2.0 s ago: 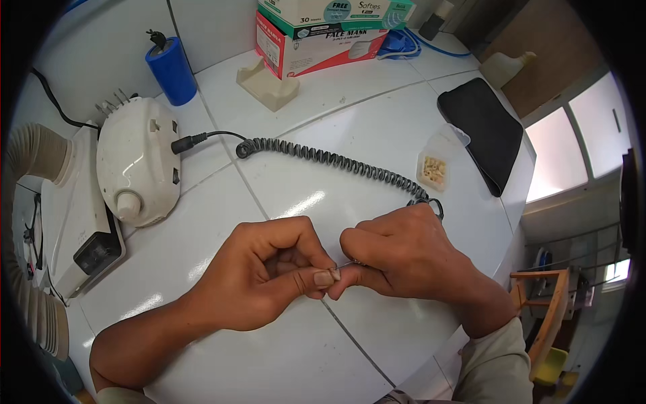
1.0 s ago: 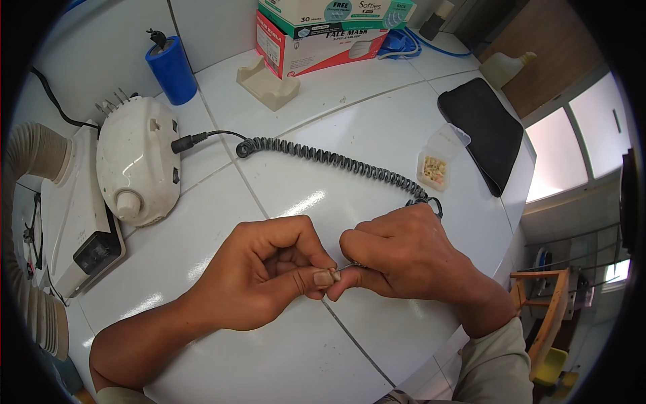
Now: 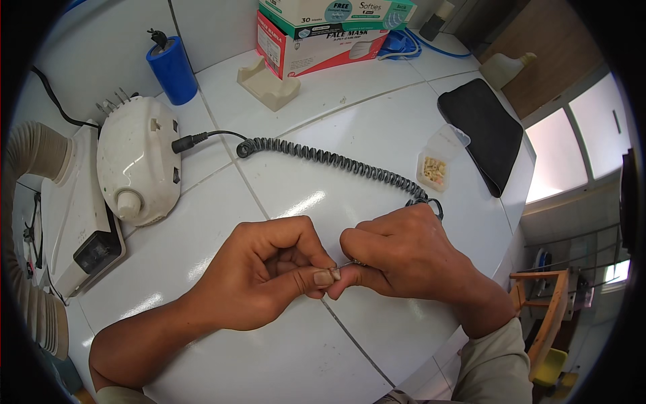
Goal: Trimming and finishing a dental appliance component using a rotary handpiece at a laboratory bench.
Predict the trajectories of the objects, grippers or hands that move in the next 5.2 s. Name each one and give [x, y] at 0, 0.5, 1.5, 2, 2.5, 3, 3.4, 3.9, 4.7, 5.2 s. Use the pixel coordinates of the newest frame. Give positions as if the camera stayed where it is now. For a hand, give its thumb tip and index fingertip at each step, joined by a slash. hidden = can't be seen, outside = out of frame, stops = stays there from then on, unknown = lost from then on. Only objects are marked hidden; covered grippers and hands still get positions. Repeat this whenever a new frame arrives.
small ivory dental piece: [336, 274] [336, 274] [335, 275] [335, 275] [335, 273] [335, 274] [334, 273] [333, 274] [326, 242] [328, 238]
rotary handpiece with coiled cord: [359, 263] [359, 263] [358, 263] [357, 262] [357, 262] [357, 262] [357, 261] [356, 264] [357, 238] [359, 230]
left hand: [329, 275]/[324, 276] [330, 276]/[323, 277] [330, 279]/[322, 276] [328, 276]/[323, 277] [328, 276]/[321, 277] [327, 275]/[322, 277] [327, 276]/[322, 277] [326, 276]/[319, 275] [324, 248]/[312, 246] [322, 240]/[319, 240]

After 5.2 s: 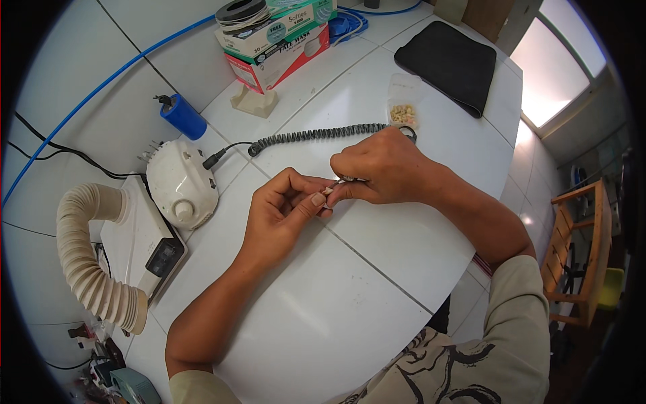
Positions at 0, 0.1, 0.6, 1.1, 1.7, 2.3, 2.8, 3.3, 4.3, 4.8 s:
small ivory dental piece: [327, 192] [327, 192] [322, 195] [327, 201] [328, 202] [329, 208] stops
rotary handpiece with coiled cord: [351, 180] [351, 179] [350, 183] [351, 187] [349, 190] [348, 197] stops
left hand: [323, 195]/[321, 196] [324, 196]/[321, 196] [318, 195]/[314, 194] [323, 201]/[322, 197] [323, 201]/[319, 196] [325, 206]/[323, 203] stops
right hand: [335, 203]/[356, 178] [334, 202]/[357, 178] [332, 209]/[356, 180] [332, 219]/[360, 184] [331, 217]/[358, 188] [331, 225]/[357, 192] stops

